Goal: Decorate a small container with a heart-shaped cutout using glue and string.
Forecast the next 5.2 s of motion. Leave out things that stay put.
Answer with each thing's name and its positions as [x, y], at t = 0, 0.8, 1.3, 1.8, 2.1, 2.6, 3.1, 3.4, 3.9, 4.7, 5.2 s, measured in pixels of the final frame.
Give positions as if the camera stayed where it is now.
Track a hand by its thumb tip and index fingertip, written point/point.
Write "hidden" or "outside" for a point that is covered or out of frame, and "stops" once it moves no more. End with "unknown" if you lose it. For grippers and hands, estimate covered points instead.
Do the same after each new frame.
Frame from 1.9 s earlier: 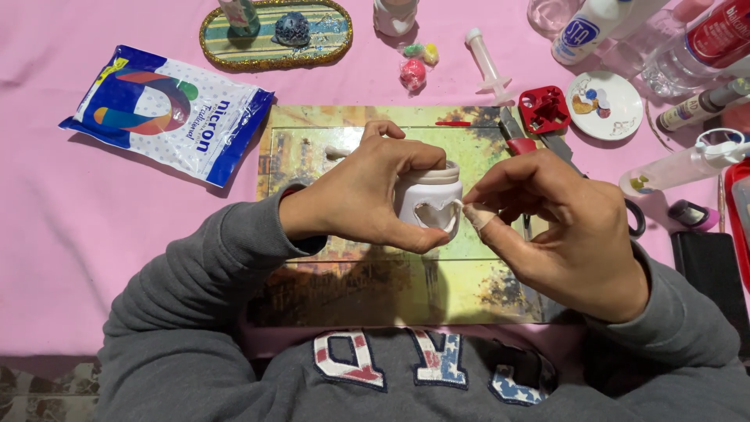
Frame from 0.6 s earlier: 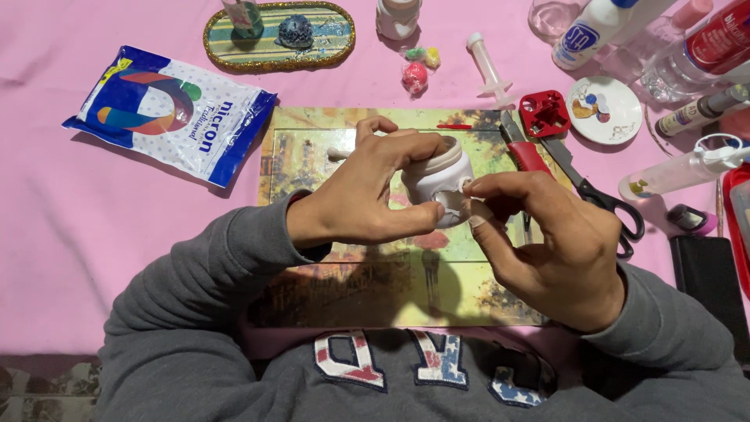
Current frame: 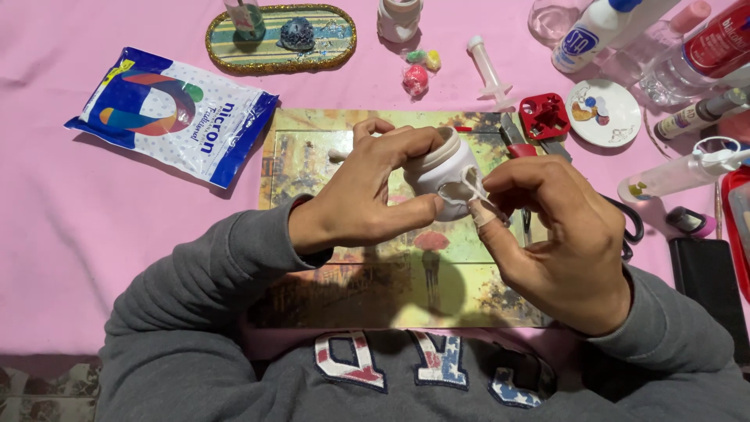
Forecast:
small white jar with heart cutout: [445, 175] [457, 161] [463, 158] [461, 157] [468, 146] [475, 136] [473, 135] [473, 137] [472, 134] [471, 135] [465, 135]
white twisted string: [475, 190] [485, 176] [485, 170] [487, 165] [497, 162] [498, 150] [496, 154] [495, 156] [495, 155] [495, 158] [477, 161]
left hand: [442, 201]/[436, 180] [438, 214]/[445, 170] [443, 236]/[452, 167] [443, 248]/[453, 169] [448, 252]/[453, 154] [458, 271]/[461, 173] [459, 270]/[469, 167] [461, 268]/[471, 173] [460, 265]/[468, 171] [459, 259]/[471, 164] [455, 252]/[451, 175]
right hand: [477, 198]/[492, 184] [489, 186]/[508, 172] [490, 178]/[507, 165] [492, 171]/[511, 155] [507, 175]/[538, 156] [509, 161]/[551, 150] [508, 156]/[543, 147] [505, 158]/[542, 152] [510, 168]/[549, 163] [503, 163]/[539, 155] [513, 173]/[536, 158]

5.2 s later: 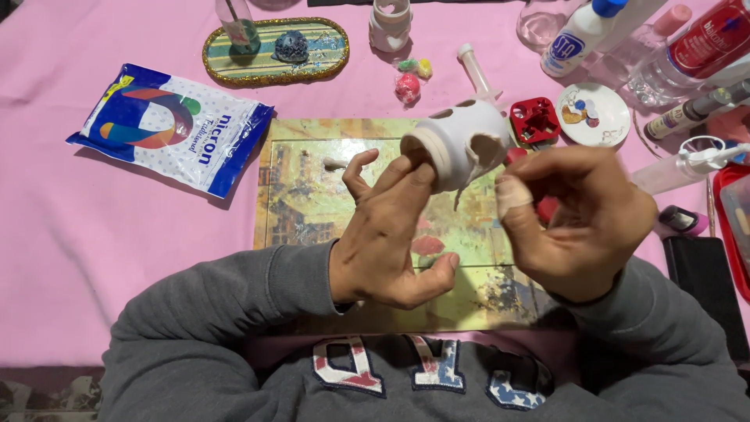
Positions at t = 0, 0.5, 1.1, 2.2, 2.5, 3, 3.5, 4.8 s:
small white jar with heart cutout: [459, 143] [454, 167] [452, 174] [450, 179] [449, 179] [448, 177] [447, 178] [452, 213]
white twisted string: [471, 168] [467, 179] [469, 192] [469, 192] [467, 190] [468, 188] [467, 186] [458, 217]
left hand: [451, 257]/[446, 182] [453, 216]/[445, 182] [449, 219]/[440, 192] [448, 220]/[442, 191] [446, 217]/[448, 181] [445, 218]/[440, 189] [443, 216]/[437, 192] [431, 222]/[453, 191]
right hand: [507, 180]/[529, 165] [475, 200]/[471, 187] [478, 202]/[488, 179] [483, 194]/[491, 179] [487, 192]/[489, 181] [468, 201]/[482, 179] [475, 196]/[483, 189] [516, 251]/[472, 219]

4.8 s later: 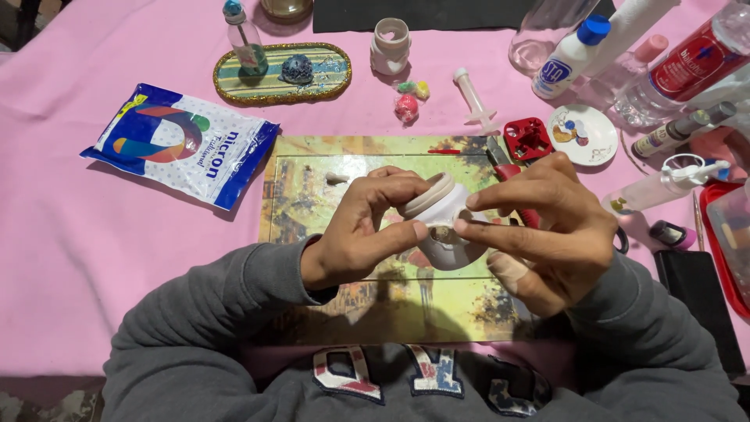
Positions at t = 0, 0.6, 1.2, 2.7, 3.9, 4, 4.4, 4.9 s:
small white jar with heart cutout: [445, 220] [441, 227] [444, 211] [432, 180] [433, 188] stops
white twisted string: [451, 223] [447, 222] [447, 207] [442, 205] [450, 204] [453, 204] [453, 205] [454, 213]
left hand: [425, 229]/[447, 200] [422, 221]/[427, 223] [427, 203]/[433, 213] [428, 190]/[433, 181] [449, 211]/[434, 203] [445, 211]/[435, 197] [440, 216]/[425, 202] [443, 224]/[418, 206]
right hand: [505, 253]/[464, 224] [535, 269]/[489, 245] [525, 267]/[503, 253] [452, 218]/[452, 212] [477, 211]/[453, 207] [476, 206]/[475, 202] [477, 204]/[493, 189] [475, 218]/[491, 192]

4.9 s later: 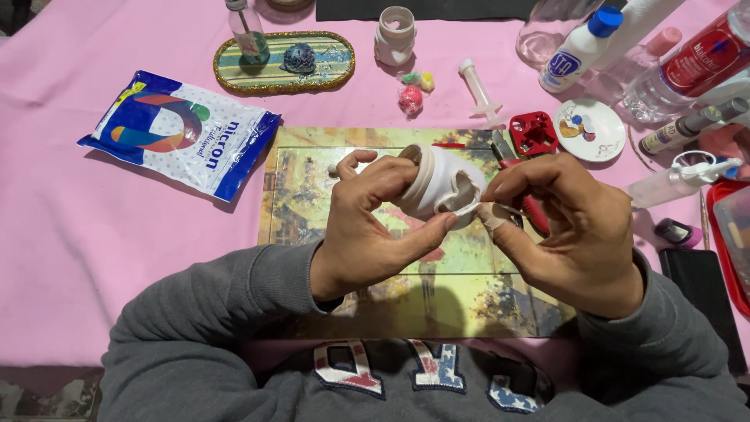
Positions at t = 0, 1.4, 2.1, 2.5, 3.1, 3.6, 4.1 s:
white twisted string: [464, 209] [464, 209] [463, 210] [466, 225] [464, 216] stops
left hand: [452, 220]/[427, 201] [453, 219]/[438, 194] [453, 221]/[437, 194] [451, 238]/[431, 213] [448, 222]/[439, 187] [452, 230]/[430, 211] [452, 228]/[424, 216]
right hand: [486, 214]/[504, 188] [490, 224]/[500, 191] [487, 211]/[505, 198] [515, 248]/[518, 216] [471, 226]/[490, 212] [478, 228]/[487, 214] [481, 228]/[488, 208]

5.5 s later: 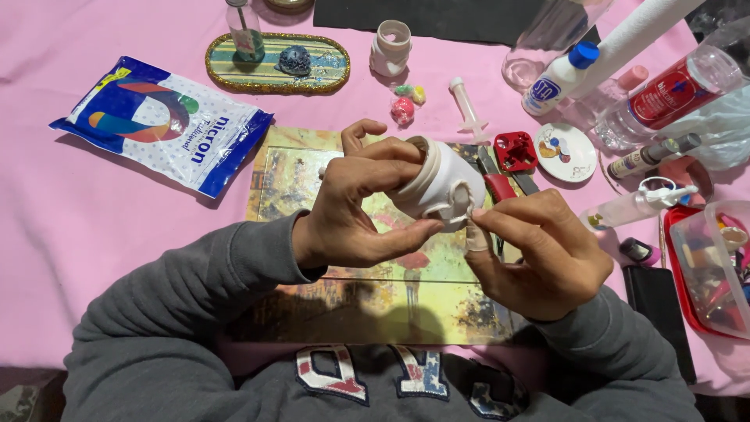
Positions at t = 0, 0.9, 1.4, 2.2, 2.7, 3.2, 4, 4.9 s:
small white jar with heart cutout: [441, 183] [423, 192] [430, 215] [410, 229] [399, 219] stops
white twisted string: [457, 217] [433, 217] [437, 241] [411, 255] [400, 245] stops
red utility knife: [499, 188] [499, 188] [499, 188] [495, 184] [518, 169] [446, 234] [451, 243] [456, 251]
left hand: [441, 229]/[434, 189] [408, 242]/[422, 194] [422, 206]/[425, 216] [412, 182]/[425, 215] [366, 137]/[405, 216] [376, 128]/[413, 214] [387, 130]/[414, 219] [391, 131]/[406, 214]
right hand: [471, 227]/[478, 216] [601, 250]/[614, 253] [580, 245]/[587, 230] [492, 205]/[515, 188] [551, 205]/[541, 182] [491, 282]/[475, 243] [486, 278]/[469, 241] [476, 274]/[465, 238]

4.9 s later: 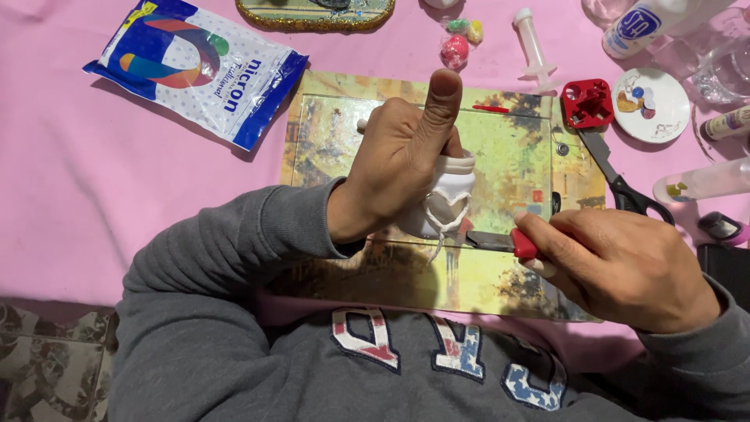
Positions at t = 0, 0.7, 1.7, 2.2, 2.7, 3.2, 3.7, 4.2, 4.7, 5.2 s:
small white jar with heart cutout: [443, 196] [448, 179] [447, 165] [453, 202] [451, 207] [451, 209] [452, 211] [453, 215] [453, 209] [457, 195]
white twisted string: [444, 225] [454, 211] [452, 200] [458, 228] [455, 231] [455, 232] [456, 237] [456, 241] [453, 237] [462, 216]
red utility knife: [523, 244] [526, 169] [534, 167] stops
left hand: [449, 84]/[455, 185] [419, 88]/[456, 176] [406, 89]/[440, 164] [455, 91]/[468, 188] [466, 95]/[467, 196] [468, 96]/[463, 196] [468, 99]/[454, 201] [473, 101]/[468, 202] [459, 106]/[467, 199] [457, 130]/[436, 195]
right hand: [530, 256]/[522, 215] [532, 185]/[546, 161] [475, 211]/[493, 219] [497, 252]/[481, 234] [499, 236]/[460, 234] [491, 231]/[464, 239] [568, 243]/[563, 241] [551, 272]/[536, 258] [517, 299]/[506, 266] [555, 260]/[529, 228]

